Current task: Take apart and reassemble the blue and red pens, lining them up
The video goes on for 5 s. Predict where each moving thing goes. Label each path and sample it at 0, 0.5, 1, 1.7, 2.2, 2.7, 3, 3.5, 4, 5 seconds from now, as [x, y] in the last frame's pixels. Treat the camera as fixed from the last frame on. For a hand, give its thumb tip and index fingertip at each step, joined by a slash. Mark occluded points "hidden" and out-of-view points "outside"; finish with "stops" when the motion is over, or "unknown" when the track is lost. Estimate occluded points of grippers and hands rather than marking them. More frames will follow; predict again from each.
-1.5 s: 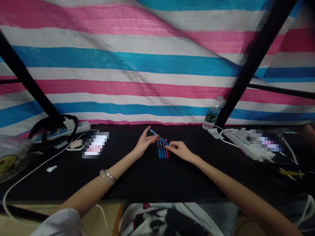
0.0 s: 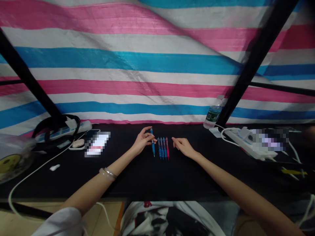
blue retractable pen: [153, 142] [154, 142] [150, 144] [151, 142] [151, 143] [152, 145] [152, 147] [152, 149] [154, 148] [155, 148]
left hand: [155, 136]/[152, 128] [154, 135]/[151, 128] [152, 133]/[151, 129] [152, 132]/[150, 128] [152, 133]/[151, 129] [155, 138]/[150, 131] [156, 140]/[151, 140] [155, 142]/[152, 146] stops

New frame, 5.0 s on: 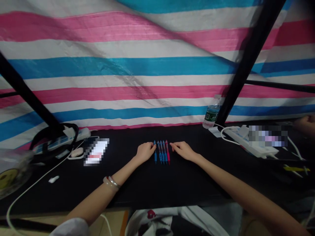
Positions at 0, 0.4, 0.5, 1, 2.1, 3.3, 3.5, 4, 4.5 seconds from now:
left hand: [156, 145]/[153, 151] [156, 145]/[153, 151] [156, 145]/[154, 151] [151, 142]/[149, 148] [87, 152]/[89, 154] [88, 167]/[92, 166] [90, 164]/[93, 161] [138, 148]/[139, 144] [163, 153]/[164, 144]
right hand: [171, 144]/[174, 152] [171, 144]/[174, 152] [171, 145]/[174, 153] [171, 147]/[175, 154] [171, 147]/[175, 154] [171, 148]/[175, 154] [171, 147]/[175, 154] [171, 147]/[175, 154] [171, 150]/[168, 148]

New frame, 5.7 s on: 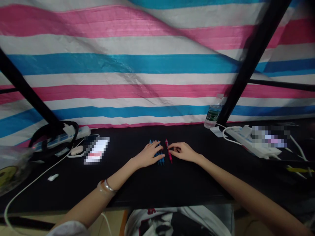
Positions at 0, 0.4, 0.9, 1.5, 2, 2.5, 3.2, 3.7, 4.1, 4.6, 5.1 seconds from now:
red retractable pen: [169, 151] [171, 151] [171, 152] [171, 145] [165, 146] [161, 142] [162, 143] [163, 143] [163, 143] [163, 144] [163, 146]
left hand: [164, 157]/[164, 151] [163, 156]/[162, 153] [164, 154]/[162, 153] [161, 151]/[163, 142] [163, 149]/[165, 141] [160, 144]/[159, 145] [161, 145]/[160, 145] [161, 145]/[160, 145] [162, 146]/[160, 146] [162, 146]/[160, 147] [163, 148]/[161, 149]
right hand: [170, 152]/[168, 150] [170, 153]/[171, 151] [169, 153]/[172, 151] [175, 150]/[173, 147] [171, 148]/[166, 147] [173, 146]/[167, 137] [174, 146]/[167, 141] [175, 146]/[167, 142] [174, 145]/[167, 141] [174, 146]/[168, 143] [172, 146]/[169, 143]

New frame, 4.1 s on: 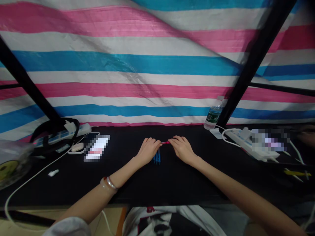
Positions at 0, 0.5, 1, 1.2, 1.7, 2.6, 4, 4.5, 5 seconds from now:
red retractable pen: [163, 143] [163, 144] [163, 145] [163, 144] [163, 145] [163, 145] [163, 140] [157, 139] [156, 141]
left hand: [162, 145]/[159, 146] [162, 146]/[159, 146] [163, 147]/[161, 148] [162, 146]/[160, 147] [161, 146]/[160, 146] [162, 146]/[161, 146] [160, 143]/[161, 142] [158, 139]/[160, 140] [157, 140]/[160, 140]
right hand: [174, 145]/[167, 141] [174, 146]/[167, 142] [172, 145]/[169, 143] [171, 146]/[167, 143] [171, 146]/[169, 146] [169, 149]/[170, 143] [177, 142]/[170, 139] [177, 140]/[172, 136] [176, 141]/[173, 135]

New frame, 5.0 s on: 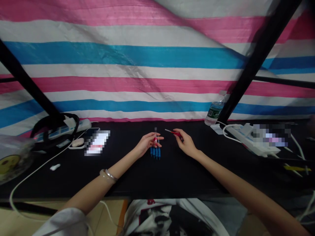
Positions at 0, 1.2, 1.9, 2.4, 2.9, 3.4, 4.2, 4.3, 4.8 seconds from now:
red retractable pen: [156, 136] [162, 135] [163, 136] [162, 139] [162, 140] [162, 140] [161, 135] stops
left hand: [157, 135]/[160, 135] [159, 136]/[163, 138] [160, 137]/[163, 138] [163, 141]/[160, 141] [162, 142]/[160, 141] [162, 140]/[160, 140] [157, 134]/[156, 136] stops
right hand: [176, 137]/[173, 130] [178, 136]/[173, 134] [178, 136]/[173, 134] [174, 140]/[169, 138] [172, 143]/[169, 140] [173, 141]/[172, 139] [174, 138]/[174, 140] [175, 138]/[174, 139] [175, 135]/[178, 144]

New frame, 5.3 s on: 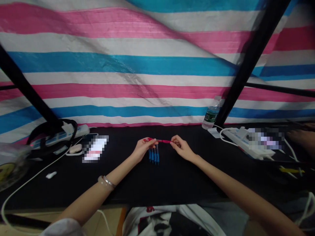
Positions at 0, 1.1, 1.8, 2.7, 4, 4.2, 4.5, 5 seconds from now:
red retractable pen: [159, 141] [159, 141] [160, 142] [156, 141] [152, 141] [153, 143] stops
left hand: [157, 140]/[155, 141] [157, 140]/[155, 141] [158, 140]/[158, 142] [153, 136]/[152, 135] [151, 135]/[145, 127] [152, 136]/[147, 129] [153, 136]/[149, 129] [154, 138]/[148, 128]
right hand: [172, 143]/[172, 144] [174, 142]/[177, 149] [171, 144]/[172, 148] stops

